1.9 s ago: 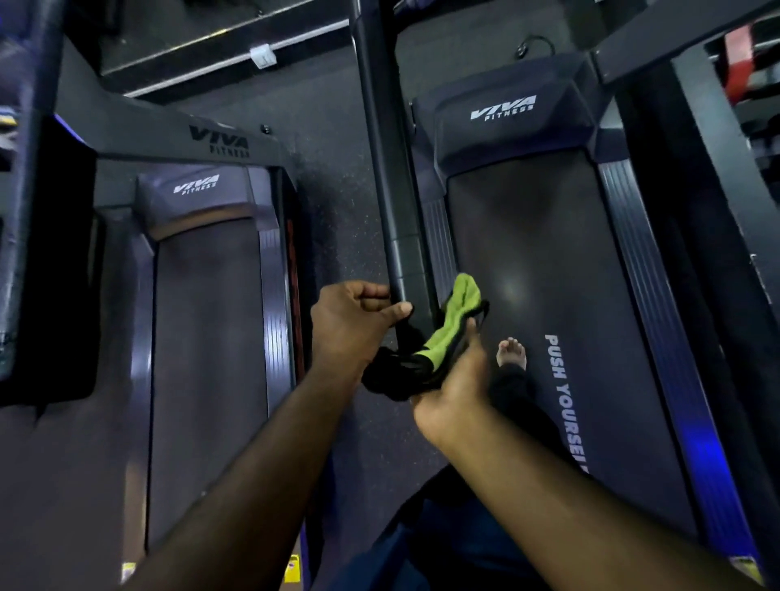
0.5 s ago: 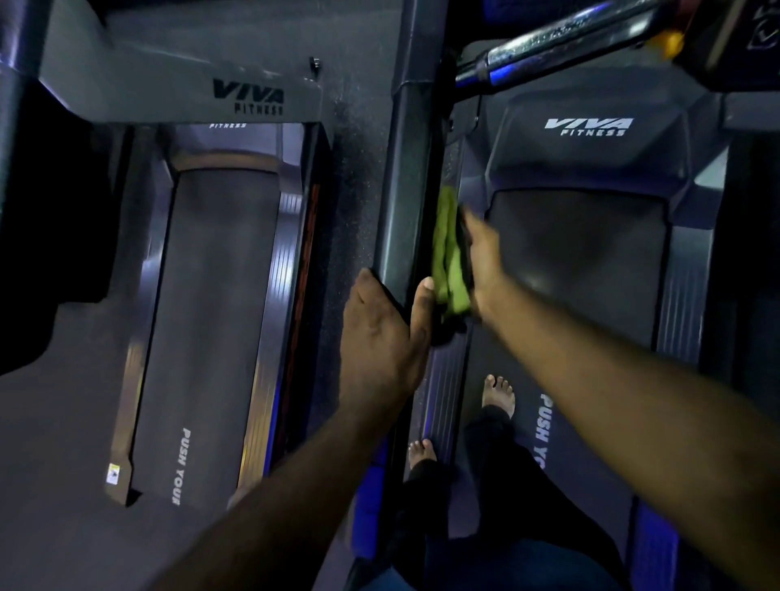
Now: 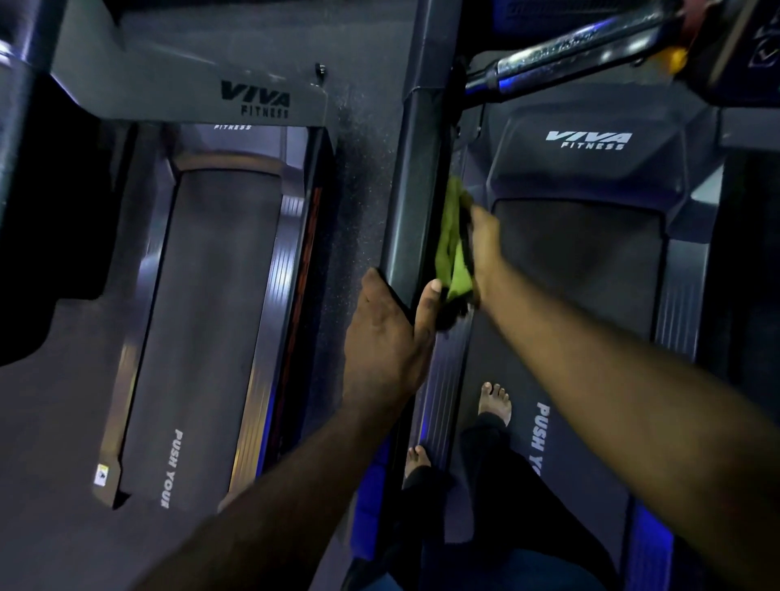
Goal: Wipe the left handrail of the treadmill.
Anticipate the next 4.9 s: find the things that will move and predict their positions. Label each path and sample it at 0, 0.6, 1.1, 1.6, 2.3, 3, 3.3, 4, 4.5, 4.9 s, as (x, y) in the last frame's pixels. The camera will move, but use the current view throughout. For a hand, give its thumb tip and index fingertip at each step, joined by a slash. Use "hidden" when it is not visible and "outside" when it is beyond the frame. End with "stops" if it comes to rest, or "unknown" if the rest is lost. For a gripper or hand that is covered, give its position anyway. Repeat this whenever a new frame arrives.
green cleaning cloth with black trim: (455, 246) (382, 222) (347, 423) (336, 535) (605, 415) (511, 98) outside outside outside outside
left hand: (439, 287)/(383, 271) (342, 348)/(397, 372) (290, 466)/(352, 485) (260, 455)/(325, 448) (455, 313)/(401, 272) (452, 143)/(409, 124) (460, 98)/(406, 93) (442, 70)/(408, 92) (444, 28)/(400, 54) outside
right hand: (451, 195)/(423, 223) (373, 267)/(360, 243) (338, 469)/(329, 447) (353, 586)/(328, 569) (617, 386)/(607, 325) (517, 101)/(479, 53) outside outside outside outside

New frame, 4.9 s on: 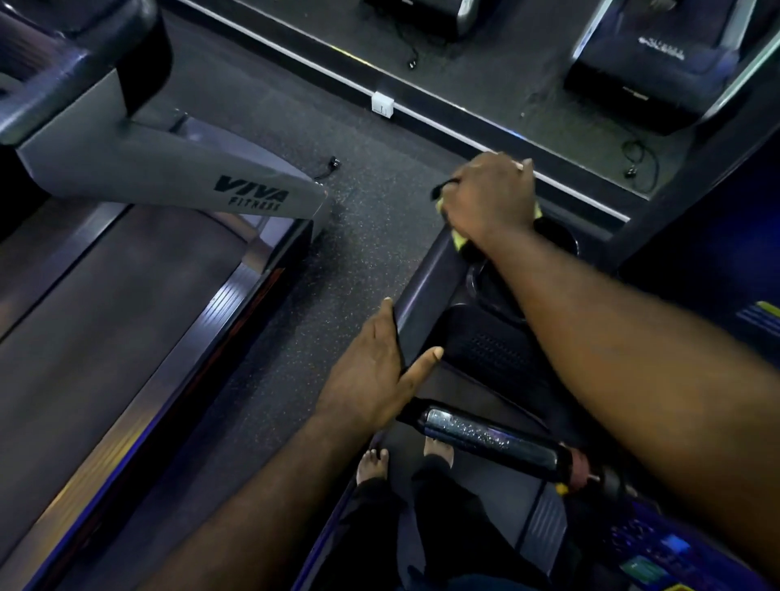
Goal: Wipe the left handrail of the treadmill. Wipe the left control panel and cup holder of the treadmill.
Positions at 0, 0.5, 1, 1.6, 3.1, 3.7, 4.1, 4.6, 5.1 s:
green cleaning cloth with black trim: (475, 213) (513, 200) (489, 199) (507, 204) (383, 357) (384, 307) (385, 363) (353, 332) (424, 272)
left hand: (443, 347)/(389, 291) (440, 343)/(389, 290) (441, 345)/(390, 292) (442, 347)/(390, 288) (354, 313)/(311, 279) (397, 311)/(377, 280) (369, 293)/(359, 279) (311, 307)/(346, 321) (396, 391)/(372, 355)
right hand: (456, 185)/(471, 191) (478, 187)/(495, 182) (452, 223)/(469, 208) (459, 202)/(474, 197) (431, 334)/(420, 306) (394, 285)/(389, 294) (371, 320)/(385, 297) (336, 371)/(328, 309) (397, 268)/(414, 248)

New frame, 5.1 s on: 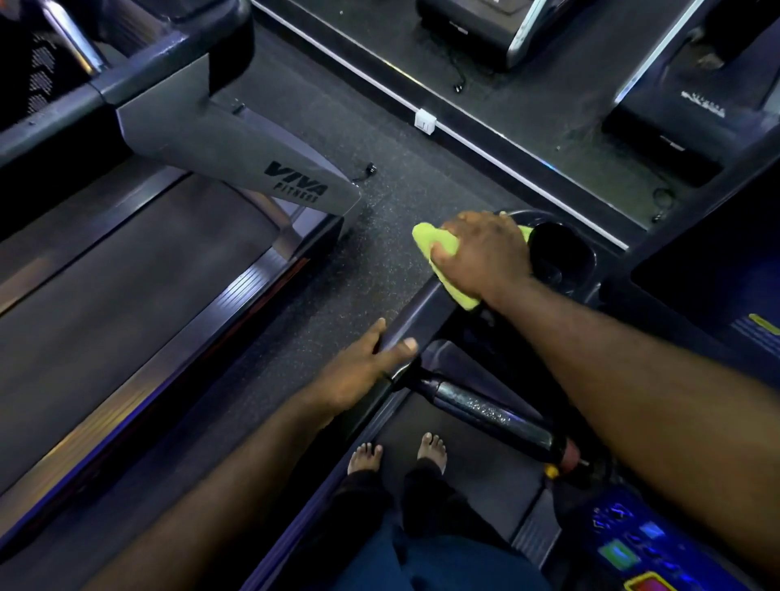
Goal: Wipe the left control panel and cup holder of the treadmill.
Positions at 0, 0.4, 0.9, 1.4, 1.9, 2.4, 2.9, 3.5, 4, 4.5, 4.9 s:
green cleaning cloth with black trim: (453, 262) (456, 251) (517, 212) (538, 307) (519, 302) (539, 340) (521, 321) (513, 363) (474, 342) (477, 327) (567, 406)
left hand: (416, 357)/(395, 330) (426, 389)/(393, 336) (477, 316)/(435, 259) (469, 304)/(450, 252) (471, 305)/(452, 254) (471, 320)/(491, 284) (448, 290)/(436, 258) (455, 291)/(437, 261) (456, 295)/(436, 262) (458, 293)/(436, 260) (456, 338)/(452, 263)
right hand: (431, 254)/(447, 241) (436, 253)/(448, 232) (508, 223)/(510, 189) (536, 302)/(538, 289) (537, 256)/(541, 248) (525, 297)/(523, 286) (529, 361)/(497, 343) (542, 385)/(503, 391) (500, 375)/(467, 367) (481, 360)/(458, 350) (563, 412)/(529, 394)

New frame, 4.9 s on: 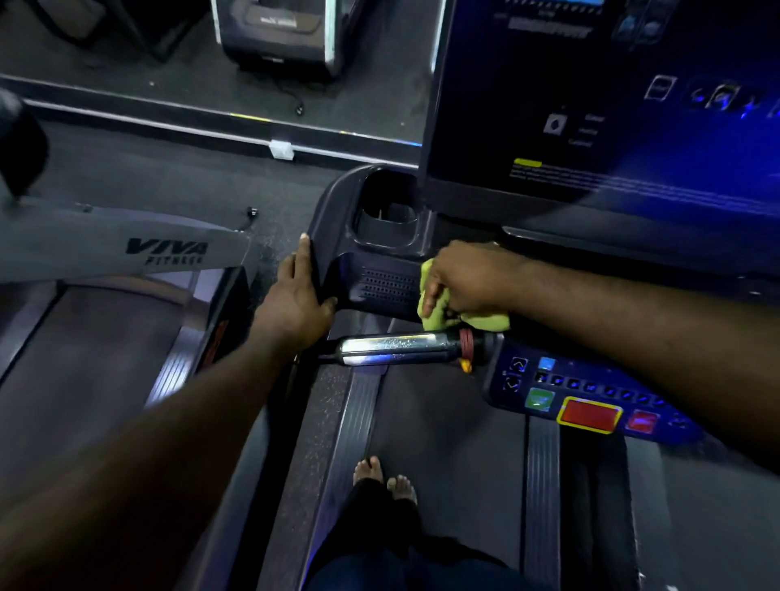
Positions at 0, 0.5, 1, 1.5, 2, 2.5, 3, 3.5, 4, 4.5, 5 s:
green cleaning cloth with black trim: (448, 305) (449, 294) (413, 349) (375, 345) (334, 345) (356, 344) (353, 363) (345, 344) (385, 341) (383, 343) (363, 343)
left hand: (340, 299)/(303, 236) (351, 293)/(304, 228) (341, 293)/(303, 231) (338, 271)/(304, 230) (326, 261)/(303, 233) (323, 257)/(303, 232) (324, 259)/(304, 233) (327, 259)/(305, 233) (352, 287)/(303, 234) (350, 287)/(300, 231) (341, 276)/(301, 229)
right hand: (448, 312)/(416, 312) (428, 283)/(414, 259) (436, 412)/(406, 307) (380, 373)/(383, 335) (324, 372)/(342, 336) (329, 386)/(364, 333) (316, 370)/(341, 341) (336, 376)/(345, 348) (397, 379)/(381, 307) (385, 378)/(386, 323) (368, 375)/(368, 329)

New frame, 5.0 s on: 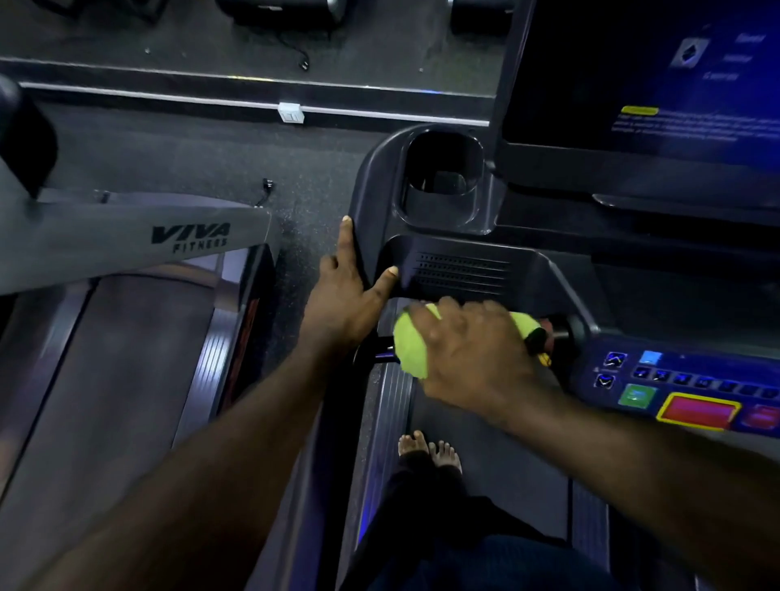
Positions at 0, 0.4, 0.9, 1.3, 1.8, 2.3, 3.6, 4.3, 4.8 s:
green cleaning cloth with black trim: (424, 339) (409, 345) (467, 334) (472, 441) (423, 341) (494, 347) (526, 301) (449, 214) (411, 214)
left hand: (395, 265)/(344, 213) (398, 285)/(353, 223) (397, 366)/(345, 291) (351, 329)/(325, 293) (342, 321)/(325, 291) (346, 325)/(329, 293) (460, 363)/(442, 334) (386, 219)/(351, 195) (379, 201)/(340, 185)
right hand: (433, 373)/(428, 322) (413, 374)/(411, 318) (438, 359)/(446, 278) (473, 412)/(457, 403) (411, 314)/(431, 323) (467, 319)/(474, 313) (571, 324)/(491, 274) (423, 303)/(423, 193) (413, 247)/(414, 200)

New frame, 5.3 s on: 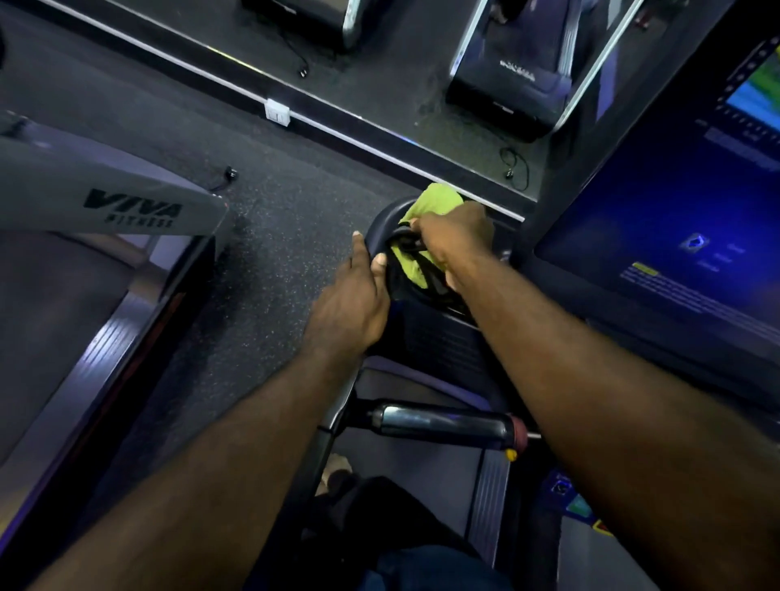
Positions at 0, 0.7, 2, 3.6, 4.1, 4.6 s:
green cleaning cloth with black trim: (427, 232) (481, 300) (413, 245) (438, 232) (441, 266) (442, 254)
left hand: (383, 255)/(356, 230) (405, 285)/(371, 233) (357, 246)/(332, 205) (412, 321)/(403, 249) (406, 315)/(400, 247) (415, 315)/(397, 244)
right hand: (414, 230)/(437, 230) (438, 334)/(434, 270) (391, 242)/(458, 199) (432, 242)/(450, 234) (429, 234)/(425, 238) (452, 212)/(443, 222)

